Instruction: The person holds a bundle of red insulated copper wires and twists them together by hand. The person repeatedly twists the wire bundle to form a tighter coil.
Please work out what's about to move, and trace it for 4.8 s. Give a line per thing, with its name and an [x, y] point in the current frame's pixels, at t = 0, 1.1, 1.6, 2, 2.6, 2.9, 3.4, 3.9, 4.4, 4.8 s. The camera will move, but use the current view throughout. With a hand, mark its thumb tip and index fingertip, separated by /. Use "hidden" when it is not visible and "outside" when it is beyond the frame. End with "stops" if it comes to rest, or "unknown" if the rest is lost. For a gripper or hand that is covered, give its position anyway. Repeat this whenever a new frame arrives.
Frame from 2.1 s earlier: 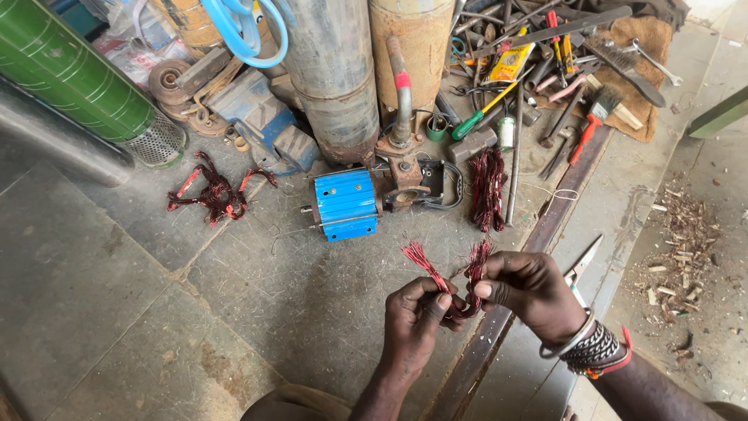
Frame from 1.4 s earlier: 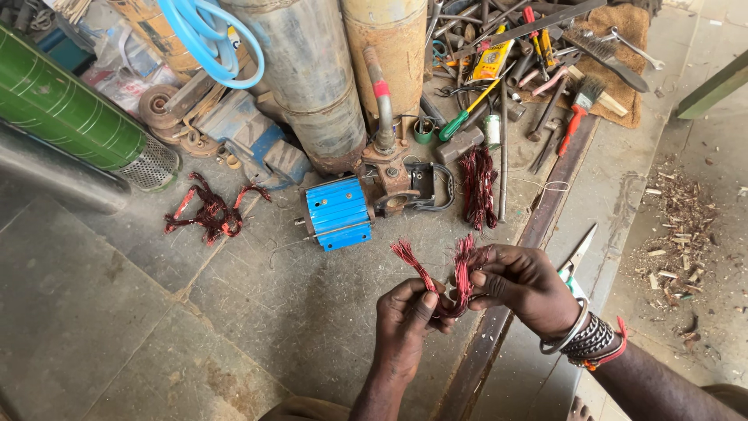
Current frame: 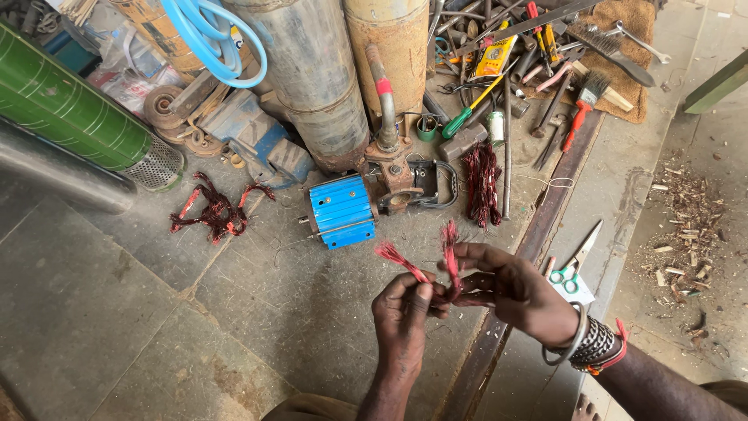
red copper wire bundle: [448, 292] [466, 306] [470, 311] [473, 314] [474, 317] [477, 317] [476, 310] [476, 304] [468, 316] [469, 318]
left hand: [426, 285]/[433, 281] [447, 294]/[451, 300] [452, 297]/[456, 302] [454, 300]/[458, 301] [453, 300]/[462, 299] [458, 302]/[464, 304] [453, 298]/[459, 297] [469, 307]/[459, 287] [468, 311]/[463, 309] [467, 311]/[461, 309]
right hand: [493, 310]/[451, 248] [480, 284]/[480, 280] [479, 288]/[478, 281] [478, 290]/[488, 288] [491, 289]/[470, 266] [491, 295]/[478, 287] [499, 295]/[483, 270] [479, 296]/[468, 282] [475, 304]/[471, 295] [477, 301]/[466, 294]

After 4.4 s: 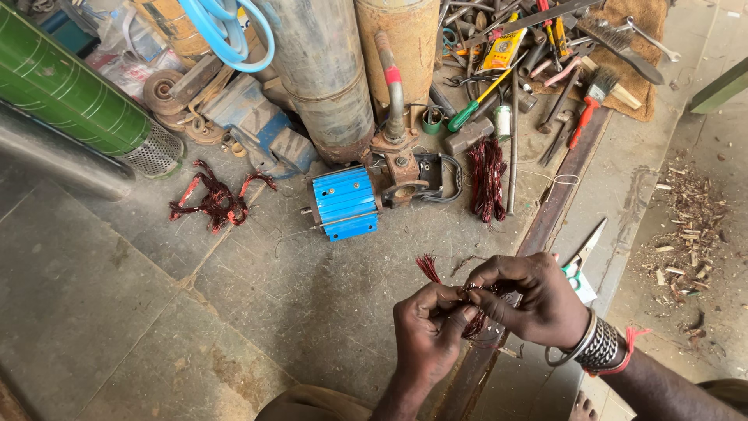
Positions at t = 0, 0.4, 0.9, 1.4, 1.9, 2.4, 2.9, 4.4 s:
left hand: [472, 305]/[467, 304] [471, 306]/[465, 304] [470, 306]/[464, 303] [467, 302]/[458, 300] [468, 305]/[461, 298] [468, 304]/[463, 298] [459, 296]/[455, 297] [458, 297]/[458, 299]

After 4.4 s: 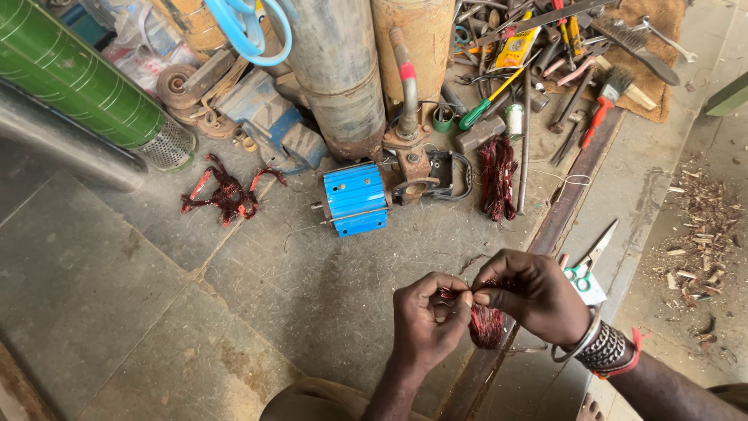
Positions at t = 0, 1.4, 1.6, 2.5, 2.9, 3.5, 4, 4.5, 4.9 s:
red copper wire bundle: [485, 320] [458, 283] [451, 277] [448, 274] [453, 283] stops
left hand: [466, 293]/[466, 295] [461, 289]/[453, 271] [452, 279]/[431, 250] [463, 293]/[428, 257] [468, 296]/[437, 262] [470, 295]/[444, 263] [470, 298]/[440, 260] [463, 293]/[432, 267] [464, 294]/[438, 273]
right hand: [480, 299]/[478, 286] [527, 237]/[499, 242] [501, 308]/[488, 302] [480, 297]/[470, 269] [487, 272]/[485, 285] [494, 278]/[487, 287] [487, 278]/[483, 292] [492, 266]/[487, 289] [484, 275]/[484, 293]

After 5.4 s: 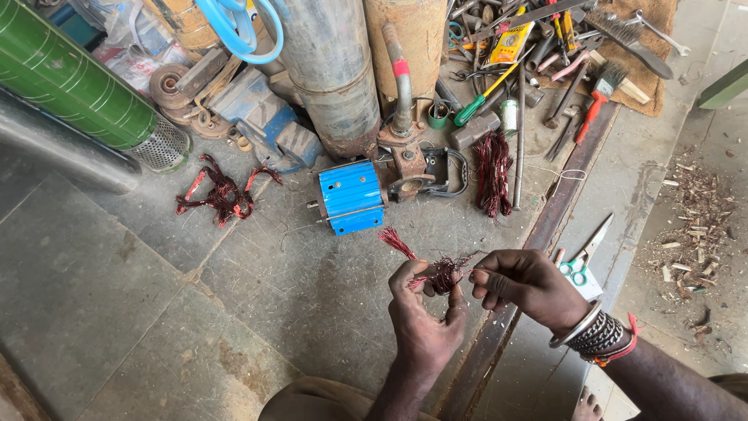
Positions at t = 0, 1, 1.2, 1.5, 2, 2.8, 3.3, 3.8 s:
red copper wire bundle: [442, 276] [444, 278] [441, 277] [441, 277] [441, 278] [442, 279] [444, 276] [426, 265]
left hand: [456, 288]/[423, 261] [458, 289]/[427, 262] [456, 287]/[423, 262] [456, 287]/[426, 263] [456, 288]/[422, 261] [455, 287]/[423, 260] [458, 290]/[423, 254] [447, 280]/[398, 242]
right hand: [482, 279]/[471, 278] [478, 273]/[472, 281] [485, 284]/[475, 250] [482, 286]/[475, 300] [484, 293]/[468, 286] [481, 291]/[465, 284] [486, 261]/[480, 277] [485, 290]/[471, 268]

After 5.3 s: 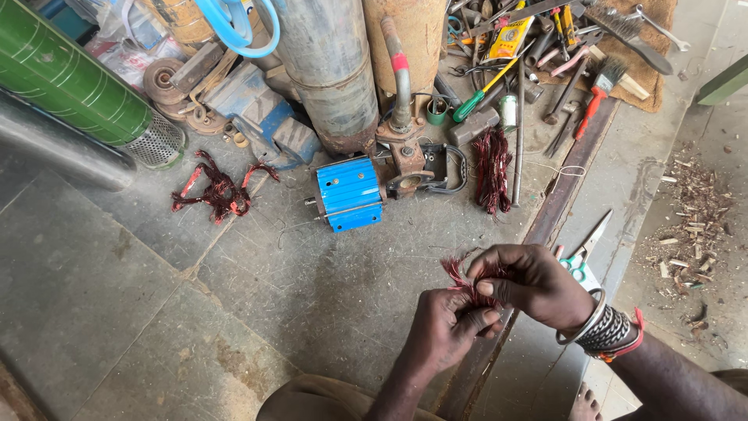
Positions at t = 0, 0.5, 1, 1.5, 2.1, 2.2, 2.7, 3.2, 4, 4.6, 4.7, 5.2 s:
red copper wire bundle: [471, 290] [467, 289] [463, 288] [459, 288] [466, 292] [464, 289] [455, 293] [450, 290] [450, 290] [452, 290] [450, 289] [404, 275]
left hand: [495, 309]/[498, 306] [534, 356]/[516, 356] [488, 298]/[496, 297] [487, 299]/[493, 294] [492, 300]/[506, 301] [489, 299]/[504, 294] [486, 299]/[494, 297] [474, 292]/[487, 286] [472, 296]/[488, 286] [480, 294]/[494, 292] [476, 291]/[491, 288] [424, 270]/[438, 263]
right hand: [482, 289]/[470, 278] [466, 285]/[454, 272] [485, 290]/[470, 270] [483, 284]/[477, 281] [492, 270]/[486, 275] [492, 274]/[474, 273] [486, 286]/[479, 284] [491, 271]/[486, 276] [490, 270]/[487, 276] [485, 269]/[481, 272] [489, 260]/[483, 262] [512, 249]/[494, 231]

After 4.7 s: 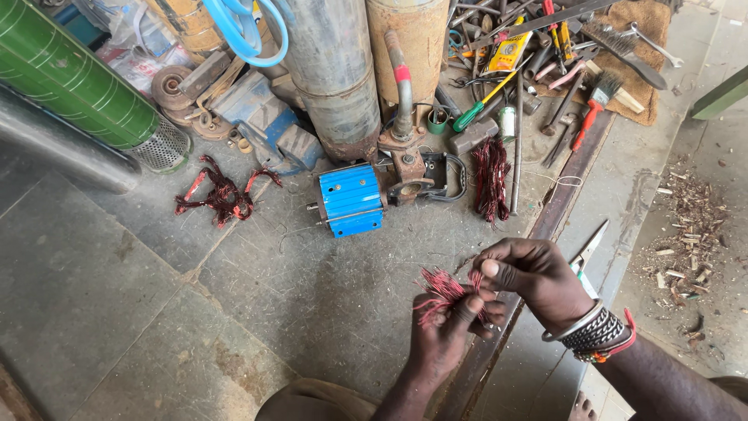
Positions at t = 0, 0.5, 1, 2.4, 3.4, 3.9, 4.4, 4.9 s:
red copper wire bundle: [450, 294] [405, 279] [405, 278] [426, 285] [434, 294] [430, 291] [438, 290] [438, 290]
left hand: [475, 296]/[490, 293] [425, 274]/[438, 268] [431, 279]/[440, 272] [454, 290]/[464, 285] [470, 292]/[476, 286] [463, 291]/[470, 283] [469, 295]/[477, 291] [469, 295]/[476, 290]
right hand: [489, 266]/[483, 268] [511, 255]/[494, 238] [517, 251]/[508, 249] [498, 277]/[495, 270] [505, 261]/[504, 256] [494, 276]/[484, 260] [494, 269]/[485, 247] [496, 280]/[490, 268]

